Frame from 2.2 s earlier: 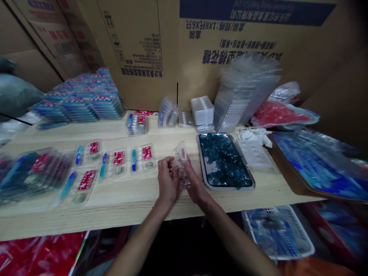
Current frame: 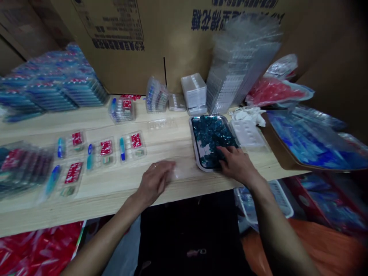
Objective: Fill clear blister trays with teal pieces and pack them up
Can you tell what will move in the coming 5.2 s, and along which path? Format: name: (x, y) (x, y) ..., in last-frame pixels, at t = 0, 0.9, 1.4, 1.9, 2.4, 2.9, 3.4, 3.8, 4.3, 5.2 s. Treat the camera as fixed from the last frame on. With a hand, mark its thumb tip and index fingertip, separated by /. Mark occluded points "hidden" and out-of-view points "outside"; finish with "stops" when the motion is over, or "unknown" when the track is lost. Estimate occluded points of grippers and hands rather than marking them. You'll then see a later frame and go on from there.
clear blister tray: (182, 169) (176, 152) stops
teal piece: hidden hidden hidden hidden hidden (246, 149) (176, 169) (177, 167) (178, 167) (178, 151)
left hand: (170, 171)/(173, 163) (205, 145)/(204, 139) (214, 131)/(214, 133) unknown
right hand: (220, 159)/(217, 148) (221, 139)/(219, 138) (224, 141)/(220, 138) (221, 141)/(216, 139) (213, 142)/(208, 137) (241, 145)/(242, 143) (182, 173)/(175, 170) (182, 171)/(175, 167) (182, 170)/(175, 166) (180, 153)/(181, 154)

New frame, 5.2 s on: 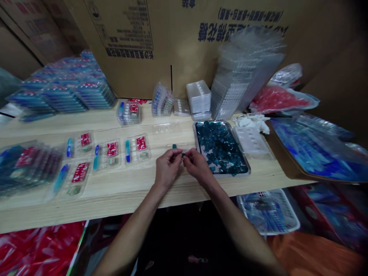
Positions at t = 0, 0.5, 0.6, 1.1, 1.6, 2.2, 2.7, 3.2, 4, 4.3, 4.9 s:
teal piece: hidden hidden hidden hidden hidden hidden hidden hidden (203, 151) (200, 156) (168, 157)
left hand: (182, 156)/(183, 151) (181, 162)/(186, 157) (180, 163)/(186, 159) (183, 152)/(180, 150) (159, 144)/(159, 141) (175, 150)/(178, 150) (200, 152)/(203, 152) (214, 151)/(216, 149) (205, 154)/(206, 149) (199, 158)/(205, 152) (170, 158)/(171, 154)
right hand: (184, 157)/(186, 158) (186, 160)/(183, 160) (186, 161)/(183, 162) (199, 147)/(194, 143) (220, 151)/(215, 143) (184, 181)/(175, 169) (193, 181)/(184, 175) (227, 164)/(219, 157) (204, 156)/(205, 155) (202, 157)/(202, 157) (186, 174)/(180, 173)

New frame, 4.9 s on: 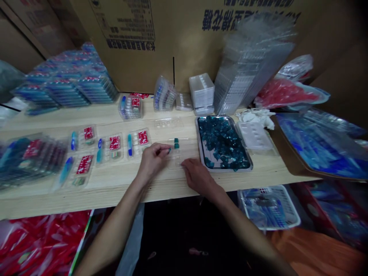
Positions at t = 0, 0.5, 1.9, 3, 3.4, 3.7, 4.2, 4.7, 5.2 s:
teal piece: (169, 151) (178, 150) (171, 147) stops
teal piece: hidden hidden (207, 144) (162, 152) (173, 154) (178, 152) stops
left hand: (171, 151)/(173, 148) (179, 152)/(182, 152) (207, 145)/(207, 141) (163, 151)/(166, 147) (170, 154)/(175, 154) (172, 152)/(175, 148) (175, 159)/(179, 161) (176, 158)/(176, 160) (209, 141)/(215, 138)
right hand: (187, 168)/(182, 167) (187, 173)/(179, 169) (203, 148)/(204, 148) (187, 172)/(179, 168) (188, 173)/(179, 169) (205, 168)/(194, 161) (223, 159)/(218, 156) (230, 155)/(224, 153) (224, 152)/(221, 154)

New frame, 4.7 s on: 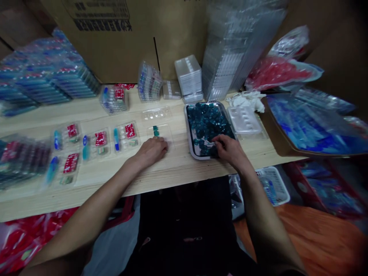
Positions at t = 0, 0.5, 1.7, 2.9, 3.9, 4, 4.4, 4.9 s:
clear blister tray: (162, 135) (162, 135) (162, 135) (162, 135) (156, 155) (156, 169) (128, 179) (117, 141)
teal piece: (155, 128) (155, 128) (155, 128) (155, 128) (151, 142) (152, 154) (138, 143) (122, 129)
teal piece: (156, 133) (156, 133) (156, 133) (156, 133) (153, 148) (154, 160) (140, 148) (122, 134)
teal piece: (158, 139) (158, 139) (158, 139) hidden (154, 154) (155, 167) hidden hidden
teal piece: (160, 144) (160, 144) (160, 144) hidden hidden (148, 178) hidden hidden
teal piece: hidden hidden (203, 132) (187, 134) (162, 176) (159, 181) hidden hidden
left hand: (164, 150)/(165, 152) (195, 129)/(201, 126) (202, 135)/(205, 129) (185, 134)/(186, 130) (170, 179)/(165, 165) (168, 196)/(165, 182) (117, 181)/(122, 170) (114, 145)/(118, 141)
right hand: (217, 142)/(212, 141) (211, 140)/(209, 142) (204, 134)/(204, 136) (191, 133)/(189, 135) (176, 159)/(169, 158) (183, 162)/(174, 156) (155, 167)/(146, 163) (125, 139)/(127, 136)

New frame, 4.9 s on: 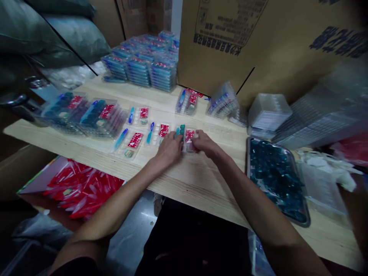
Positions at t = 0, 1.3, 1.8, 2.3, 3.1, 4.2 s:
clear blister tray: (187, 140) (141, 114) (134, 112) (125, 109) stops
clear blister tray: (220, 133) (220, 133) (220, 133) (201, 150) (231, 165) (242, 171)
blister tray with blue tube and red packet: (187, 141) (143, 117) (135, 114) (125, 111) stops
teal piece: (182, 127) (139, 103) hidden hidden hidden hidden
left hand: (180, 142)/(182, 138) (154, 131)/(138, 112) unknown
right hand: (189, 140)/(189, 137) (204, 147)/(205, 142) (205, 147)/(201, 141) (219, 154)/(212, 148) (274, 171)/(274, 161) (283, 164)/(282, 157)

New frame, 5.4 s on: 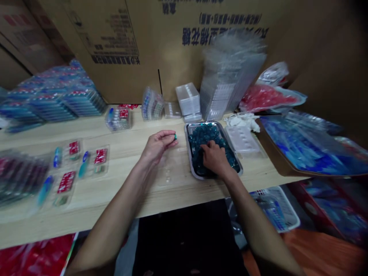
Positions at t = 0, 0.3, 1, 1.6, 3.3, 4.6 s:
teal piece: (175, 137) (161, 153) (164, 154) (168, 154) stops
teal piece: hidden hidden hidden (199, 146) (195, 145) (172, 135)
left hand: (176, 138)/(175, 135) (162, 149)/(162, 148) (167, 155)/(172, 156) (197, 145)/(197, 142) unknown
right hand: (205, 153)/(201, 149) (205, 158)/(200, 155) (207, 157)/(201, 154) (199, 150)/(195, 140) (198, 147)/(200, 149) (205, 148)/(203, 147)

